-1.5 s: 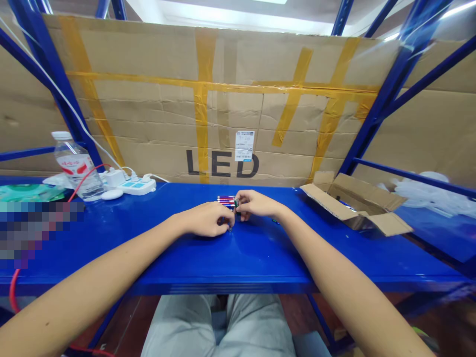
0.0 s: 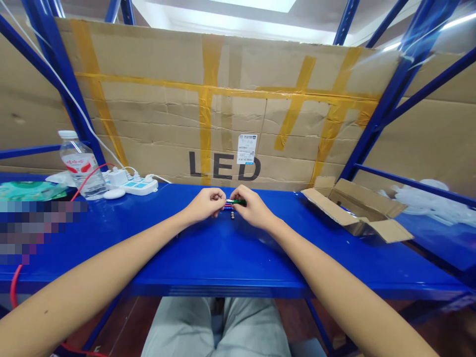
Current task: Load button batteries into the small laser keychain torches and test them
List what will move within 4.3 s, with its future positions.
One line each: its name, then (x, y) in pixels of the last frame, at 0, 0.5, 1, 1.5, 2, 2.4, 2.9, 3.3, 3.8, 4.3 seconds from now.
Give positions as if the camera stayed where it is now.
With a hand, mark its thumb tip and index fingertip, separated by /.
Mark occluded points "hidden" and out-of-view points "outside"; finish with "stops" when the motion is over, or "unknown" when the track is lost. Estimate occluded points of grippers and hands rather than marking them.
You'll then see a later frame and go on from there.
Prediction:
right hand: (237, 203)/(233, 202) (233, 201)/(230, 208) (239, 203)/(235, 203) (237, 202)/(229, 204) (238, 204)/(233, 205) (235, 204)/(232, 207) (234, 204)/(231, 209) (234, 203)/(239, 213) (239, 206)/(236, 205) (235, 204)/(237, 207)

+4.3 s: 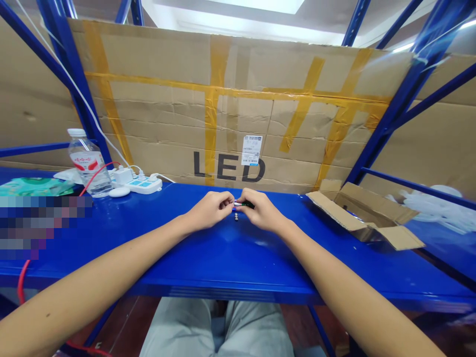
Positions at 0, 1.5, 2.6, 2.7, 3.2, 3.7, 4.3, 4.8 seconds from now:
green laser keychain torch: (244, 203) (243, 203) (228, 196) (225, 198) (219, 198) (227, 207) (228, 199) (232, 203)
green torch end cap with keychain: hidden hidden hidden hidden (258, 225) (240, 208) stops
left hand: (232, 206)/(233, 208) (232, 203)/(233, 204) (224, 186)/(223, 187) (225, 185)/(225, 187) (224, 188)/(227, 190) (239, 208)/(236, 211) (238, 199)/(235, 205) (236, 204)/(238, 198)
right hand: (240, 206)/(241, 208) (251, 191)/(254, 201) (263, 225)/(261, 224) (259, 227)/(258, 225) (263, 229)/(263, 227) (237, 212)/(241, 211) (244, 200)/(245, 202) (247, 205)/(241, 208)

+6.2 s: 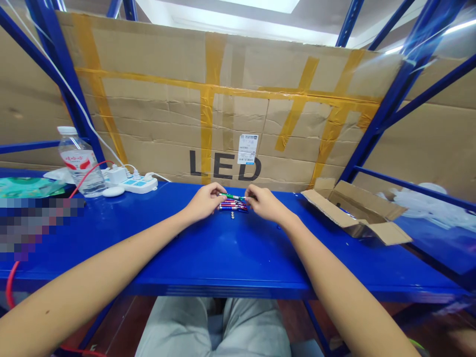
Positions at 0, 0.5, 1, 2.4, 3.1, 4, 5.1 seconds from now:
green laser keychain torch: (231, 196) (231, 201) (244, 191) stops
left hand: (227, 197)/(226, 195) (235, 204)/(235, 199) (204, 168)/(222, 179) (207, 169)/(223, 181) (207, 168)/(223, 178) (204, 168)/(222, 173) (207, 170)/(225, 177)
right hand: (248, 199)/(247, 200) (234, 205)/(235, 213) (248, 194)/(243, 199) (246, 197)/(240, 201) stops

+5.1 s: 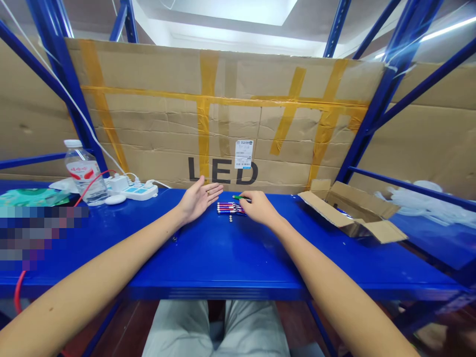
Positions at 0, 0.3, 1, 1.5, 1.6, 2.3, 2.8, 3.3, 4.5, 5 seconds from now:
green laser keychain torch: (240, 197) (245, 194) (241, 198) (240, 199) (242, 201) (240, 200) (239, 196) (230, 203) (228, 196) (228, 202)
left hand: (204, 175)/(222, 182) (207, 177)/(224, 184) (207, 177)/(221, 186) (207, 177)/(221, 185) (206, 177)/(220, 184) (207, 177)/(221, 185) (207, 177)/(221, 187) (229, 204)/(228, 201) (220, 195)/(223, 196) (222, 200)/(223, 201)
right hand: (243, 200)/(238, 206) (243, 194)/(240, 200) (242, 199)/(238, 203) (241, 200)/(237, 205) (241, 201)/(238, 207) (241, 199)/(237, 205) (241, 197)/(239, 203) (231, 206)/(232, 205) (240, 197)/(237, 199) (239, 201)/(236, 202)

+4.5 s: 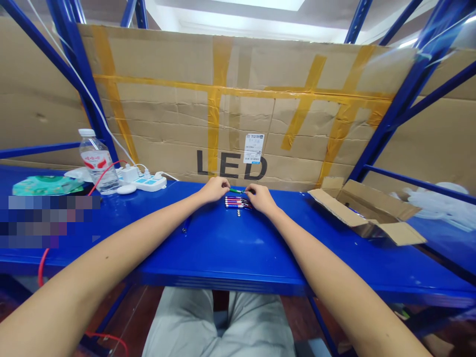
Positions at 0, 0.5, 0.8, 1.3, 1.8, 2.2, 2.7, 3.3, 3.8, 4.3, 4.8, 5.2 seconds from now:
blue laser keychain torch: (186, 225) (186, 225) (186, 225) (186, 225) (185, 221) (226, 226) (261, 214) (253, 212) (247, 211) (244, 211) stops
left hand: (228, 189)/(230, 190) (229, 194)/(230, 196) (230, 195)/(230, 197) (227, 190)/(228, 189) (196, 220)/(192, 214) (225, 223)/(226, 221) (237, 214)/(235, 217) (235, 217)/(243, 217) (225, 215)/(236, 219) (229, 213)/(237, 216) (224, 214)/(229, 217) (235, 202)/(239, 203)
right hand: (247, 192)/(244, 193) (246, 195)/(243, 197) (245, 197)/(242, 198) (247, 194)/(245, 200) (247, 191)/(244, 200) (223, 230)/(235, 231) (267, 219)/(265, 220) (257, 217)/(257, 219) (252, 218)/(247, 217) (249, 219)/(244, 217) (249, 219)/(246, 217) (246, 218)/(239, 215)

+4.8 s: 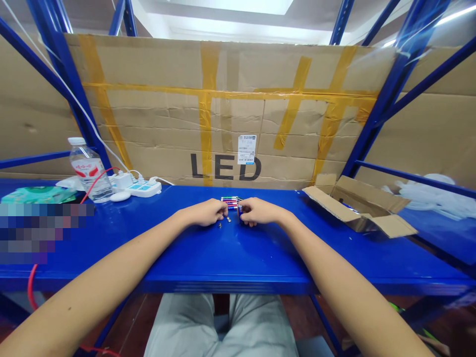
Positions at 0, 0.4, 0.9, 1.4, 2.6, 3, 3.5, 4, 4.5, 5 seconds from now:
left hand: (220, 216)/(225, 218) (230, 204)/(234, 204) (234, 203)/(241, 205) (225, 202)/(234, 205) (231, 201)/(234, 201) (234, 202)/(239, 204) (233, 202)/(241, 198) (229, 209)/(233, 210) (230, 221)/(230, 223) (227, 221)/(233, 222)
right hand: (245, 220)/(242, 218) (242, 219)/(235, 217) (236, 216)/(231, 215) (243, 208)/(236, 210) (239, 214)/(234, 215) (235, 214)/(237, 214) (234, 208)/(238, 209) (242, 208)/(240, 210) (241, 211)/(236, 213) (242, 211)/(237, 213)

